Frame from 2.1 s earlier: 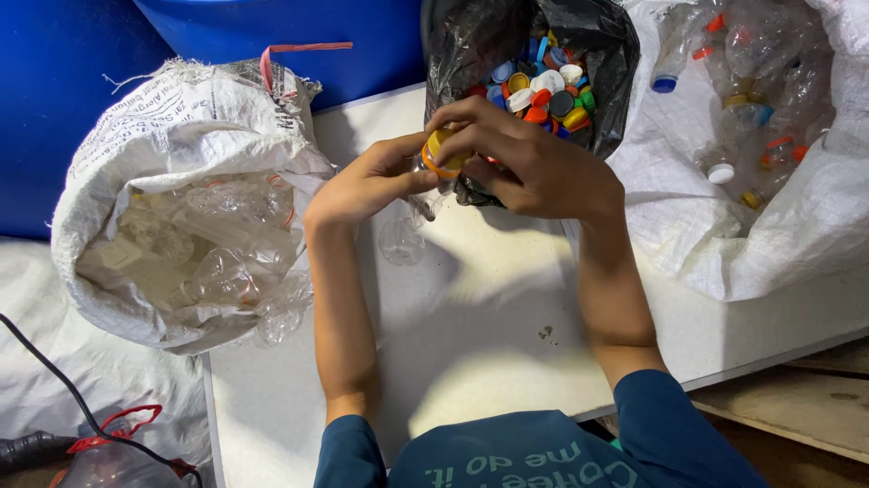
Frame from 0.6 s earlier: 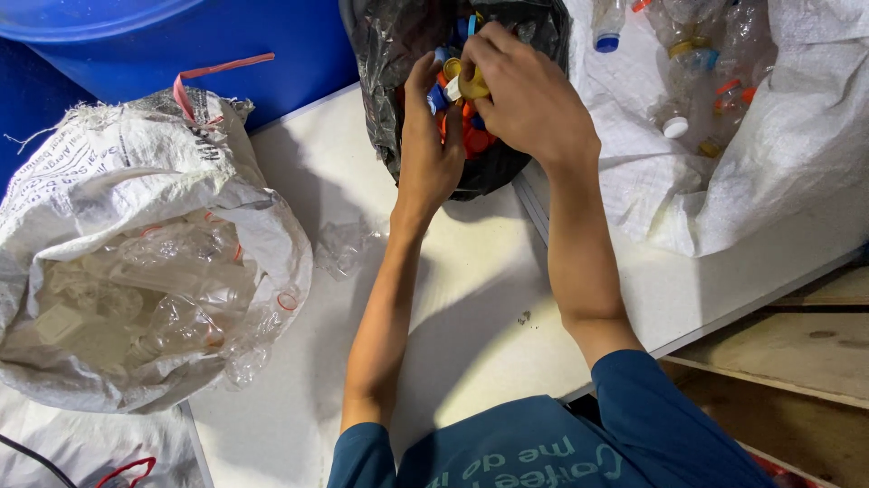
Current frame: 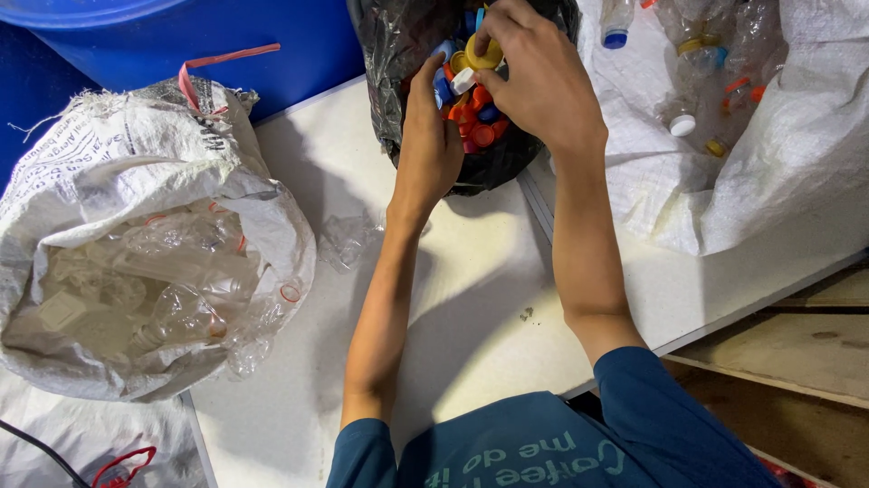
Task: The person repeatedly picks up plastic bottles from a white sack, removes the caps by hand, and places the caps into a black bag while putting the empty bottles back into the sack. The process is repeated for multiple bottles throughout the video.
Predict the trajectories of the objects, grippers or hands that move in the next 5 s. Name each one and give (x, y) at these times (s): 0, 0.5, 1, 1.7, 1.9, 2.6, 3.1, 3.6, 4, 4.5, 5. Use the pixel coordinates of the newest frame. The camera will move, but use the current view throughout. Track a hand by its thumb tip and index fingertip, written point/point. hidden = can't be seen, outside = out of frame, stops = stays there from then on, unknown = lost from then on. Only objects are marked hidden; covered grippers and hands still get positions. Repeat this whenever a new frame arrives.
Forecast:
yellow bottle cap: (483, 52) (458, 76) (458, 71) (458, 64) stops
clear plastic bottle with orange neck ring: (361, 239) (361, 239) (383, 229) (388, 182) (384, 169) (427, 216) (407, 163) (412, 141) (456, 220) (419, 174) (405, 128)
left hand: (442, 126)/(437, 52) (445, 125)/(435, 69) (394, 248)/(385, 200) (411, 209)/(400, 156) (406, 194)/(373, 116) (426, 261)/(442, 234) (421, 194)/(405, 176) (428, 159)/(424, 159) (444, 230)/(465, 234) (441, 203)/(435, 194) (431, 137)/(418, 128)
right hand: (476, 74)/(485, 46) (466, 84)/(458, 65) (422, 127)/(413, 99) (414, 174)/(401, 136) (414, 192)/(391, 133) (438, 239)/(408, 190) (379, 155)/(403, 142) (391, 105)/(397, 97) (506, 205)/(474, 189) (397, 161)/(432, 166) (372, 99)/(392, 117)

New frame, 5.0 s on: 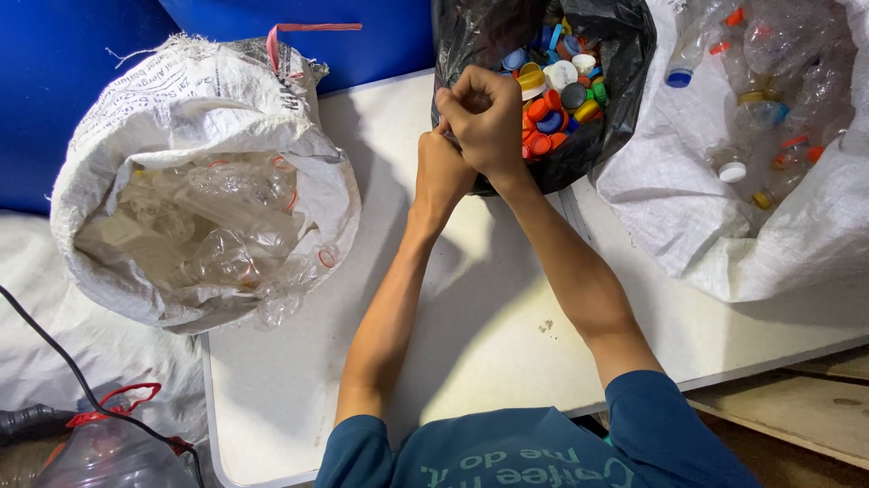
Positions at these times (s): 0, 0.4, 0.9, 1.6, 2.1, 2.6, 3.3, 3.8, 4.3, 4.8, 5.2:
clear plastic bottle with orange neck ring: (464, 122) (466, 134) (409, 221) (102, 290) (106, 234) (160, 211) (125, 234) stops
white woven sack with printed text: (204, 184) (204, 184) (204, 184) (204, 184) (204, 184) (204, 184) (204, 184) (204, 184) (216, 208) (227, 196) (225, 190)
crushed clear bottle with red neck ring: (295, 287) (295, 287) (295, 287) (295, 287) (295, 287) (295, 287) (315, 253) hidden hidden hidden hidden
left hand: (481, 137)/(470, 126) (483, 146)/(479, 132) (450, 206)/(444, 188) (251, 242)/(180, 183) (227, 207)/(135, 164) (225, 208)/(162, 163) (289, 267)/(228, 172) (299, 249)/(237, 146) (315, 227)/(233, 141) (324, 200)/(237, 127) (270, 177)/(218, 151)
right hand: (438, 89)/(453, 109) (435, 92)/(454, 117) (425, 178)/(442, 175) (237, 255)/(209, 233) (218, 178)/(169, 159) (255, 257)/(214, 228) (298, 230)/(284, 197) (326, 168)/(340, 130) (350, 201)/(342, 173) (358, 181)/(355, 142) (352, 178)/(352, 92)

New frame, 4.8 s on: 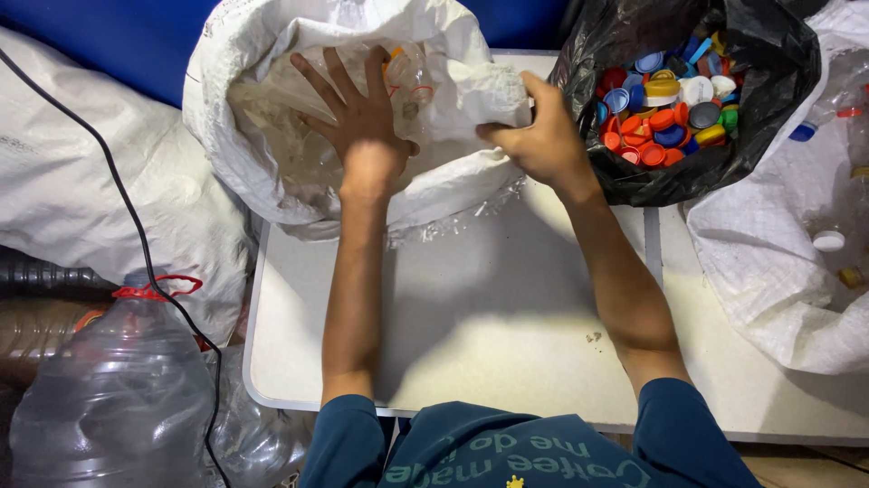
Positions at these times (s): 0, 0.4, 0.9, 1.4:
white woven sack with printed text: (350, 111) (356, 104) (395, 120) (378, 115)
left hand: (423, 150)/(378, 48) (404, 106)/(379, 60) (278, 60)/(261, 58) (313, 56)/(302, 38)
right hand: (476, 140)/(483, 102) (474, 135)/(505, 50) (515, 103)/(535, 69) (503, 99)/(519, 59)

